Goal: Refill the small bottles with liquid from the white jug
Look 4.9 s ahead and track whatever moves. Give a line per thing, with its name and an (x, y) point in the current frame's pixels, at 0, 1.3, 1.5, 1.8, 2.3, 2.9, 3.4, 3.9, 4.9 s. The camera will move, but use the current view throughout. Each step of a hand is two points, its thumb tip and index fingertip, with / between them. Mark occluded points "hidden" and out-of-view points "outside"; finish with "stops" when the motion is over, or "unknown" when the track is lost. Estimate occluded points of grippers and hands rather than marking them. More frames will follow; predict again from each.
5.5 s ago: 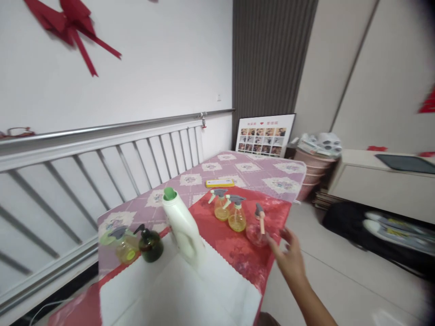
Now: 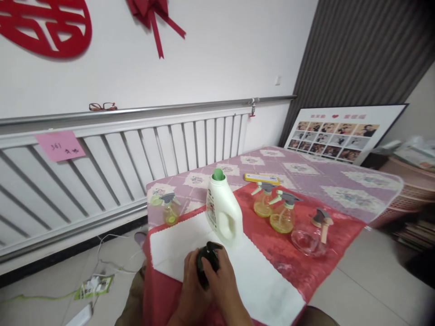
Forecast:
dark green round bottle: (207, 265) hidden hidden (207, 262) (208, 266) (207, 265) (200, 262) stops
black pump head with tube: (212, 250) (164, 233) (163, 239) stops
white detergent jug with green spout: (224, 212) (224, 212) (224, 212) (224, 212) (223, 210) (239, 212) (280, 262) (282, 280) (281, 279)
right hand: (207, 257)/(208, 246) (163, 234)/(166, 228) (165, 238)/(165, 232) (163, 250)/(161, 236) (227, 215)/(232, 211) (248, 215)/(249, 211) (276, 245)/(273, 232) (262, 261)/(265, 258) (252, 226)/(264, 231)

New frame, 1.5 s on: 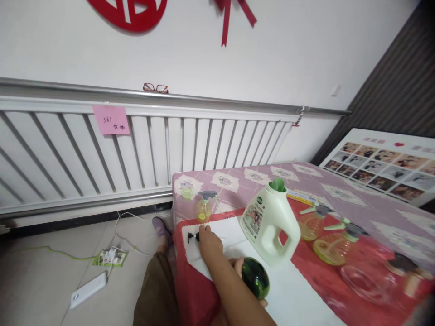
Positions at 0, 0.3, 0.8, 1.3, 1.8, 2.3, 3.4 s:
dark green round bottle: hidden (255, 279) (252, 282) (252, 282) (245, 277) stops
white detergent jug with green spout: (270, 223) (270, 223) (269, 225) (302, 235) (387, 321) outside outside
right hand: (201, 237)/(200, 231) (214, 255)/(211, 239) (285, 234)/(287, 231) (335, 247)/(328, 240) (410, 307)/(385, 282) (386, 320)/(372, 311) (366, 270)/(375, 278)

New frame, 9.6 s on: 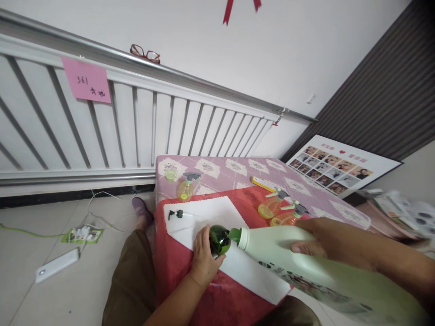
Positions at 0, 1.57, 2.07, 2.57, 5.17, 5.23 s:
white detergent jug with green spout: (311, 267) (311, 267) (311, 267) (311, 267) (310, 257) (308, 251)
right hand: (290, 244)/(298, 246) (291, 244)/(297, 244) (289, 243)/(297, 244) (288, 243)/(296, 243) (326, 237)/(327, 248) (327, 237)/(331, 253)

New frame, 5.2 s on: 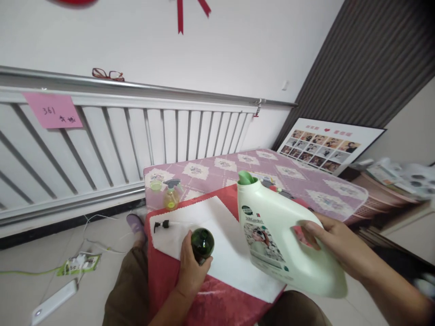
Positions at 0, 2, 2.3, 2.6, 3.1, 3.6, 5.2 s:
black pump head with tube: (163, 225) (165, 222) (165, 224) (157, 219) (176, 221) (201, 225) (203, 228)
white detergent jug with green spout: (284, 237) (242, 215) stops
left hand: (205, 256)/(189, 232) (167, 224)/(168, 213) (166, 229)/(169, 219) (160, 224)/(164, 214) (177, 220)/(186, 215) (203, 220)/(206, 222) unknown

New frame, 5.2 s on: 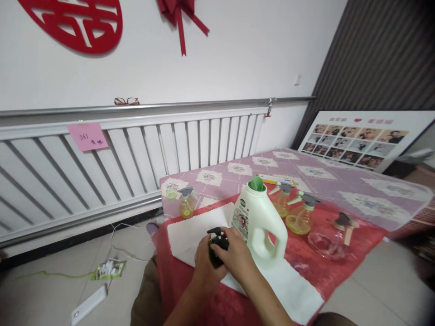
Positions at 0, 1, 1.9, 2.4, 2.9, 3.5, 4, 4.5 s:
right hand: (217, 243)/(217, 231) (219, 245)/(217, 238) (217, 247)/(217, 229) (224, 249)/(215, 237) (222, 247)/(218, 245) (224, 249)/(214, 241) (219, 246)/(220, 241) (218, 244)/(222, 245)

